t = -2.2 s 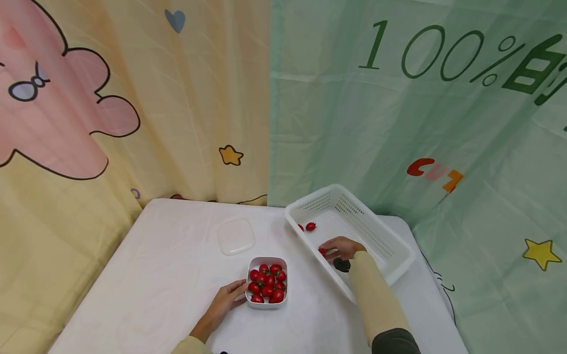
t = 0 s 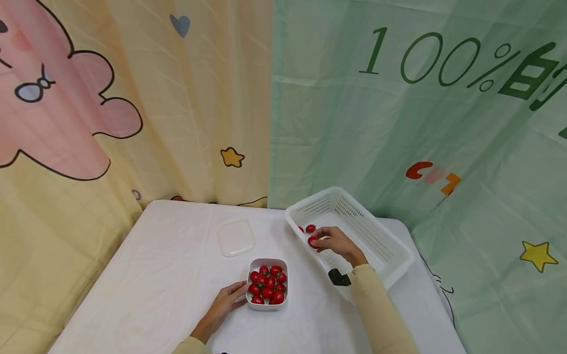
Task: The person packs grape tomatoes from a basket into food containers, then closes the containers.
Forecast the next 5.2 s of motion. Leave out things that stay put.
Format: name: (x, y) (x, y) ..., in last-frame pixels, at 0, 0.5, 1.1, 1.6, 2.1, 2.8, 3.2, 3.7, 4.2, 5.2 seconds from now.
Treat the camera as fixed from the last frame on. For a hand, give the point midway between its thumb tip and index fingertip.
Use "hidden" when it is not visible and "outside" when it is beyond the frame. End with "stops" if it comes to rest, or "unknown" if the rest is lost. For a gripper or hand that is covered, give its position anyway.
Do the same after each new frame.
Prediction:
red grape tomato: (313, 241) (291, 252) (276, 263) (276, 270) stops
red grape tomato: (310, 228) (310, 228) (310, 228) (310, 228) (310, 228) (310, 228) (311, 228) (310, 236) (312, 242) (314, 240)
right hand: (309, 243) (288, 253) (273, 263) (278, 259) (300, 236) (313, 222) (312, 231) (310, 239) stops

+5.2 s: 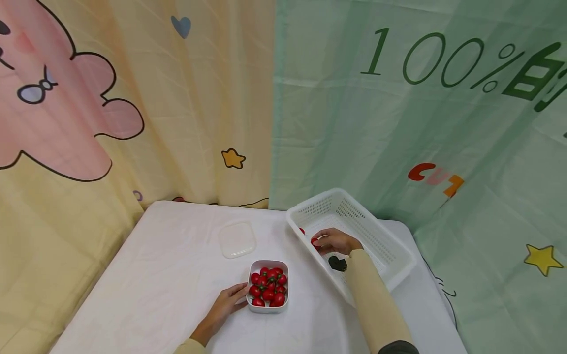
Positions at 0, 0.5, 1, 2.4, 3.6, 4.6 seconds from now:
red grape tomato: (315, 242) (314, 238) (305, 240) (268, 281) (268, 282) hidden
right hand: (312, 245) (310, 241) (301, 243) (264, 284) (282, 259) (306, 223)

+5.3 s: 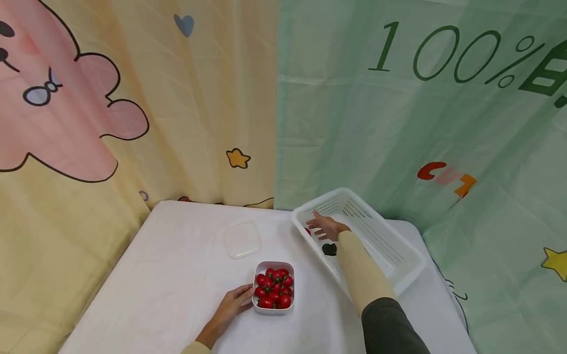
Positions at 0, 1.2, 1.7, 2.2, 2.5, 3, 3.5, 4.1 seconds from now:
red grape tomato: (308, 231) (315, 240) (318, 242) (315, 237) (316, 237) (317, 236) (307, 245) (290, 267)
right hand: (308, 220) (309, 235) (311, 241) (312, 240) (313, 239) (315, 239) (304, 247) (286, 271)

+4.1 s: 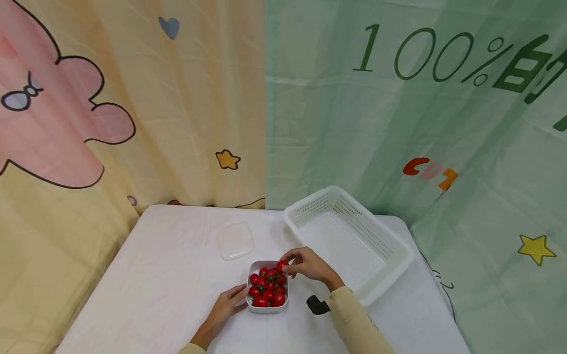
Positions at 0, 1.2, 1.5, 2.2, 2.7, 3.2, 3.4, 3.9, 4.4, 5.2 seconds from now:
red grape tomato: (283, 265) (275, 278) (273, 284) (273, 284) hidden hidden hidden hidden hidden hidden
left hand: (244, 289) (244, 289) (245, 289) (242, 287) (211, 250) (207, 244) (207, 240) (211, 242) (214, 244) (224, 239)
right hand: (279, 269) (271, 283) (273, 277) (265, 250) (251, 226) (245, 225) (246, 225) (248, 229) (248, 231) (254, 226)

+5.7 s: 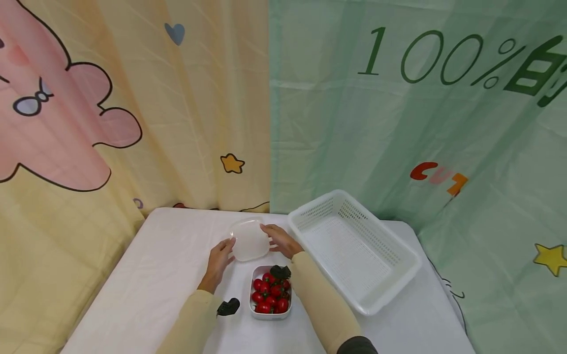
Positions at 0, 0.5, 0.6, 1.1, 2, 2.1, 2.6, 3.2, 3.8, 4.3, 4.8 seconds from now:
translucent square plastic lid: (250, 240) (254, 240) (254, 240) (261, 244) (266, 257) (266, 258) (268, 261) (269, 267) (270, 277) (270, 284) (270, 288)
left hand: (229, 240) (232, 239) (233, 239) (241, 242) (249, 251) (250, 253) (253, 263) (253, 275) (252, 290) (251, 297) (252, 301)
right hand: (260, 229) (265, 230) (266, 231) (274, 237) (279, 250) (279, 251) (277, 261) (277, 274) (276, 287) (275, 296) (276, 301)

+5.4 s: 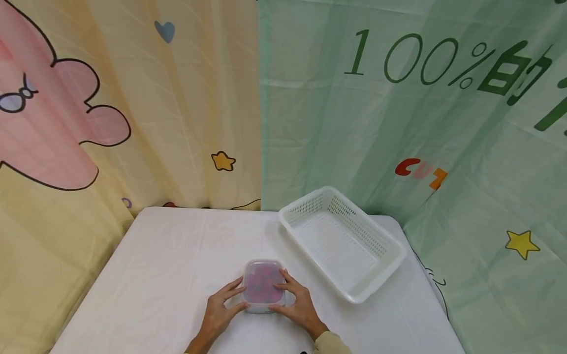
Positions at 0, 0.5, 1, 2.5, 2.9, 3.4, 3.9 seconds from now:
left hand: (245, 299) (245, 301) (248, 290) (247, 286) stops
right hand: (269, 298) (269, 299) (275, 287) stops

